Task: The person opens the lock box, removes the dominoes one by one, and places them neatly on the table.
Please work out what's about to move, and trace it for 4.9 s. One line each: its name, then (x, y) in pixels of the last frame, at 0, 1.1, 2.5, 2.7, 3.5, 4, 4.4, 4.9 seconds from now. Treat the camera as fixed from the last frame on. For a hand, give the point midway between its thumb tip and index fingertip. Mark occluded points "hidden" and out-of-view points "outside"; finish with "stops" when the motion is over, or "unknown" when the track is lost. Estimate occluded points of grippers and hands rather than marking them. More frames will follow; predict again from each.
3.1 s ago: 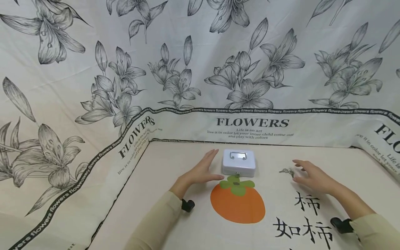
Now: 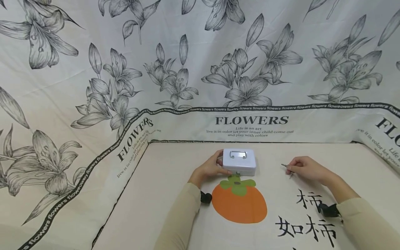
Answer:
small keys on a ring: (288, 168) (277, 171) (260, 169) (256, 170) (247, 172) (244, 172) (242, 171) (240, 170)
right hand: (291, 168) (281, 172) (263, 171) (261, 172) (253, 176) (251, 176) (250, 176) (245, 176)

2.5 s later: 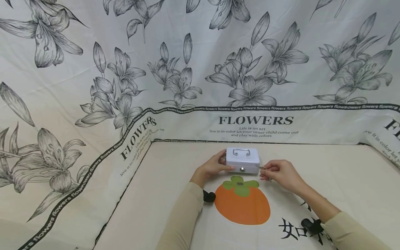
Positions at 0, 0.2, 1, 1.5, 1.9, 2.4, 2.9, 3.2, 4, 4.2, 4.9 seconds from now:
small keys on a ring: (263, 169) (260, 170) (251, 173) (247, 173) (245, 171) (243, 171) stops
right hand: (266, 172) (265, 173) (256, 177) (254, 176) (253, 177) (248, 177) (248, 175) stops

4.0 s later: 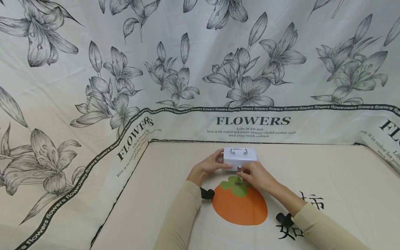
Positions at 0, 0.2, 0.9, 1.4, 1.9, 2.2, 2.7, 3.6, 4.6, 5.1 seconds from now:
small keys on a ring: (239, 171) (240, 171) (239, 170) (239, 170) (240, 171) (240, 173) (240, 174) (240, 175) (240, 176) (239, 180)
right hand: (245, 176) (245, 176) (245, 174) (244, 174) (244, 173) (244, 173) (244, 173) (245, 172) (249, 173) (259, 169)

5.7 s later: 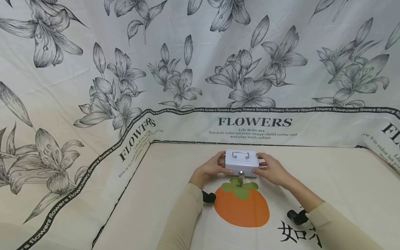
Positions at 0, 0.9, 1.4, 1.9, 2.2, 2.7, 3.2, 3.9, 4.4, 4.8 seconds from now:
right hand: (259, 161) (257, 160) (256, 161) (257, 161) (257, 161) (257, 159) (257, 155) (257, 149) (258, 144) (259, 142)

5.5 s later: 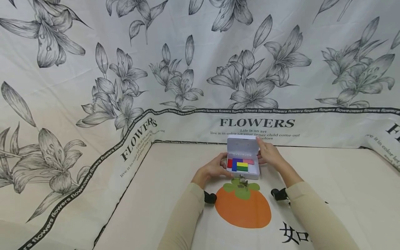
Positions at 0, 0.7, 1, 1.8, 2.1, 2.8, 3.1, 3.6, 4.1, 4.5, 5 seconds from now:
right hand: (262, 141) (265, 142) (267, 144) (255, 162) (253, 163) (252, 164) (253, 166) stops

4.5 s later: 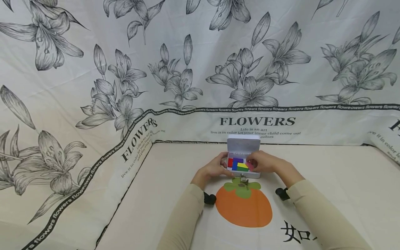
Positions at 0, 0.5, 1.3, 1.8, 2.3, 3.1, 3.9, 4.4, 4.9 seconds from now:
pink domino: (250, 165) (249, 164) (256, 160) (263, 160) (267, 162) (267, 165) stops
right hand: (255, 167) (254, 166) (260, 161) (266, 161) (271, 163) (271, 166) stops

